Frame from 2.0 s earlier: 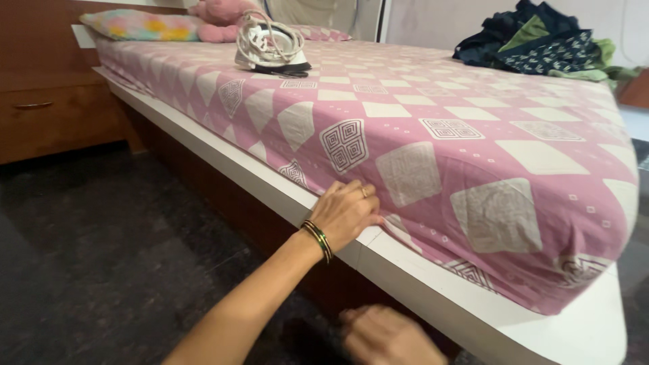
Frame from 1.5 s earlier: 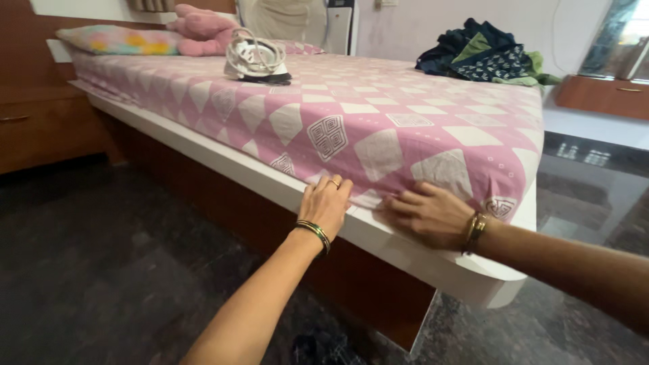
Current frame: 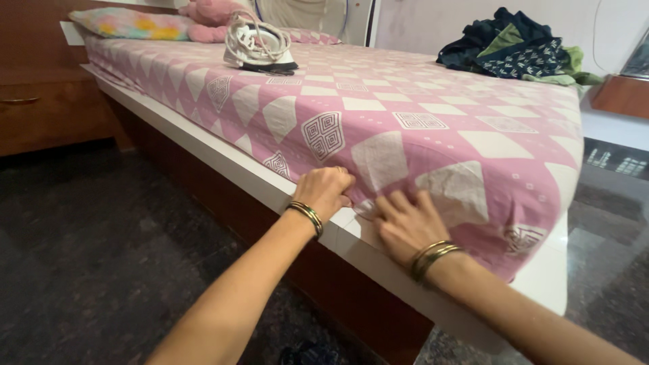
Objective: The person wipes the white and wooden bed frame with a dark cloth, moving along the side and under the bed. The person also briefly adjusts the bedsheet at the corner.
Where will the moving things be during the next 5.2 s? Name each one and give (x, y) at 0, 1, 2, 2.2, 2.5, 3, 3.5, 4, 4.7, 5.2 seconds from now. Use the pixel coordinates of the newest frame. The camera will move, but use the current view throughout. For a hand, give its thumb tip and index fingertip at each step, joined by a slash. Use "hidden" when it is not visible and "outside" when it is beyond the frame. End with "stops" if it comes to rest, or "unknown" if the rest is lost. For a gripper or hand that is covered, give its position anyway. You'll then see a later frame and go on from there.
pink patterned bedsheet: (375, 120) (385, 121) (387, 120) (386, 120) (373, 120) (381, 120) (374, 115) (372, 119) (355, 112) (371, 120)
left hand: (350, 200)/(348, 191) (338, 233)/(362, 207) (340, 240)/(370, 208) (341, 240)/(370, 206) (360, 254)/(391, 221) (364, 252)/(393, 222) (372, 257)/(403, 225) (367, 266)/(402, 230) (289, 209)/(300, 173) (290, 208)/(305, 169)
right hand: (386, 233)/(387, 226) (383, 265)/(366, 207) (378, 260)/(378, 215) (380, 261)/(379, 217) (410, 279)/(406, 233) (409, 283)/(404, 232) (419, 276)/(419, 239) (408, 295)/(408, 237) (304, 206)/(306, 174) (304, 243)/(294, 200)

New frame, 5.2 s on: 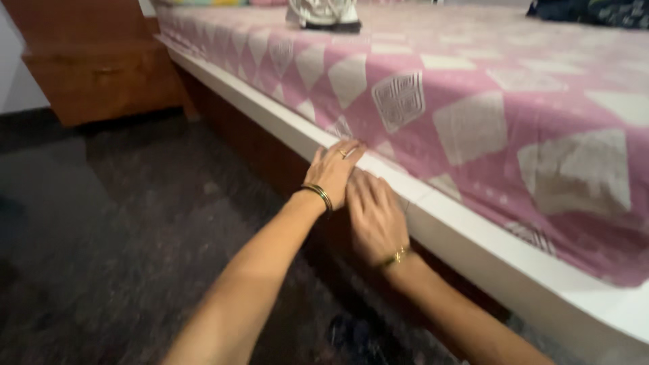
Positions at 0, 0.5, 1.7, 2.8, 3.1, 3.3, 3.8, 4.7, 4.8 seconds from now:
dark plaid cloth: (355, 339) (374, 321) outside (430, 212) (557, 321) (568, 326) (465, 249) (511, 285) (479, 262)
left hand: (347, 191)/(367, 149) (361, 328)/(374, 276) (526, 285)/(527, 242) (359, 179)/(361, 164) (389, 191)/(343, 160) (410, 195)/(346, 164) (379, 183)/(327, 185) (375, 186)/(347, 198) (358, 181)/(345, 196)
right hand: (362, 231)/(355, 183) (373, 295)/(382, 309) outside (402, 246)/(388, 185) (525, 322)/(504, 246) (530, 330)/(514, 257) (432, 261)/(431, 207) (457, 294)/(461, 217) (425, 268)/(426, 197)

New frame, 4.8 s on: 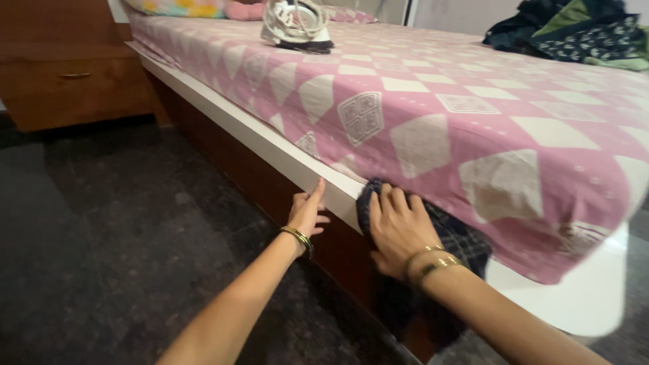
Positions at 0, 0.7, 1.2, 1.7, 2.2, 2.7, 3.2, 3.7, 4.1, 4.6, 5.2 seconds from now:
dark plaid cloth: (426, 248) (342, 198) (386, 339) (522, 324) (415, 240) (372, 209) (322, 182) (283, 158) (302, 203) (350, 261) (518, 330)
left hand: (323, 180)/(312, 194) (259, 192)/(270, 207) (321, 225)/(320, 232) (373, 277)/(372, 266) (321, 280)/(318, 265) (256, 284)/(253, 240) (266, 224)/(241, 182) (237, 164)/(231, 134) (257, 133)/(263, 125) (282, 147)/(284, 131) (293, 149)/(293, 127)
right hand: (379, 254)/(378, 192) (302, 209)/(293, 194) (411, 339)/(380, 300) (510, 358)/(487, 311) (377, 247)/(362, 212) (341, 214)/(328, 182) (290, 191)/(282, 162) (253, 168)/(248, 147) (270, 200)/(268, 188) (363, 284)/(364, 263) (589, 346)/(546, 338)

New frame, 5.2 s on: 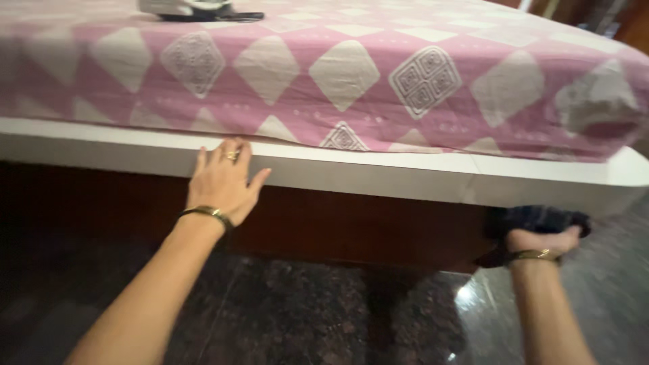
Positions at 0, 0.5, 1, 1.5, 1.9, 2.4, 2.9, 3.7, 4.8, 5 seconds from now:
dark plaid cloth: (532, 225) (284, 224) (486, 226) (439, 275) (458, 247) (434, 238) (412, 264) (393, 242) (305, 217) (266, 217)
left hand: (267, 170)/(245, 143) (266, 214)/(252, 200) (374, 247)/(367, 231) (352, 230)/(345, 225) (337, 241)/(334, 239) (297, 232)/(296, 229) (274, 240)/(275, 238) (232, 222)/(233, 215) (198, 233)/(207, 226) (193, 236)/(202, 228)
right hand: (583, 208)/(559, 219) (310, 200)/(285, 202) (480, 207)/(514, 202) (436, 253)/(453, 258) (424, 268)/(416, 241) (413, 234)/(409, 210) (413, 263)/(401, 250) (382, 254)/(379, 237) (293, 205)/(290, 189) (259, 228)/(246, 218)

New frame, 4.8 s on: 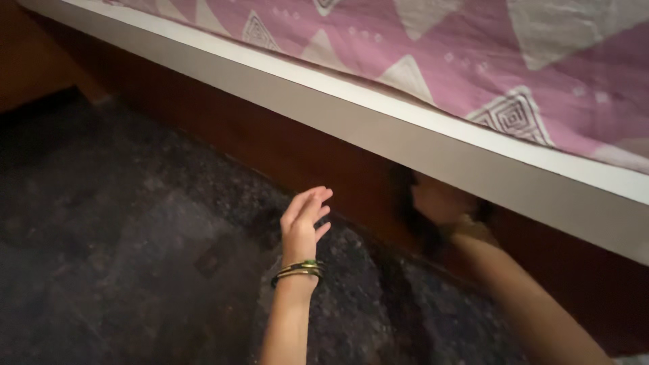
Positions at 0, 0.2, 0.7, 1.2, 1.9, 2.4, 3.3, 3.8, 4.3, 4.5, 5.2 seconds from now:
dark plaid cloth: (431, 208) (380, 191) (570, 315) outside (457, 181) (316, 163) (282, 193) (280, 212) (546, 174) (559, 149) (489, 138)
left hand: (314, 193)/(322, 186) (308, 194)/(316, 187) (339, 191)/(349, 188) (300, 195)/(317, 188) (150, 244)/(182, 231) (219, 156)/(229, 153) (223, 146)/(243, 162) (291, 195)/(293, 188) (354, 122)/(356, 117) (337, 117)/(333, 117) (241, 111)/(267, 56)
right hand: (420, 189)/(421, 167) (368, 202)/(356, 186) (542, 294)/(543, 263) (583, 221)/(631, 195) (405, 148)/(435, 126) (280, 153)/(291, 130) (283, 203)/(293, 195) (343, 221)/(367, 199) (514, 148)/(600, 136) (462, 142)/(481, 80) (476, 174)/(454, 101)

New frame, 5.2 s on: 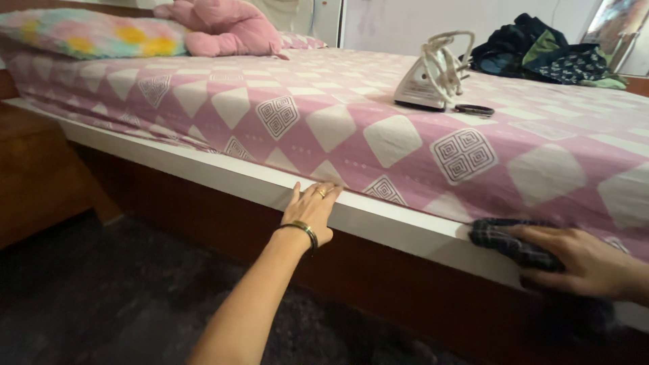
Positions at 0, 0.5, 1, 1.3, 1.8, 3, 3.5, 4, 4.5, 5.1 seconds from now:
dark plaid cloth: (527, 259) (378, 218) (485, 241) (378, 205) (267, 189) (594, 284) (353, 207) (242, 203) (332, 271) (460, 280)
left hand: (318, 229)/(339, 186) (306, 180)/(313, 169) (285, 211)/(285, 181) (269, 211)/(277, 171) (244, 225)/(222, 188) (345, 284)/(348, 253) (302, 281)/(306, 256) (221, 327)/(226, 295) (242, 323)/(246, 297) (278, 322)/(283, 300)
right hand: (525, 285)/(493, 229) (372, 235)/(343, 184) (479, 269)/(446, 216) (377, 232)/(356, 185) (256, 200)/(240, 161) (573, 332)/(535, 303) (352, 243)/(317, 218) (242, 222)/(234, 218) (333, 270)/(321, 251) (487, 271)/(475, 256)

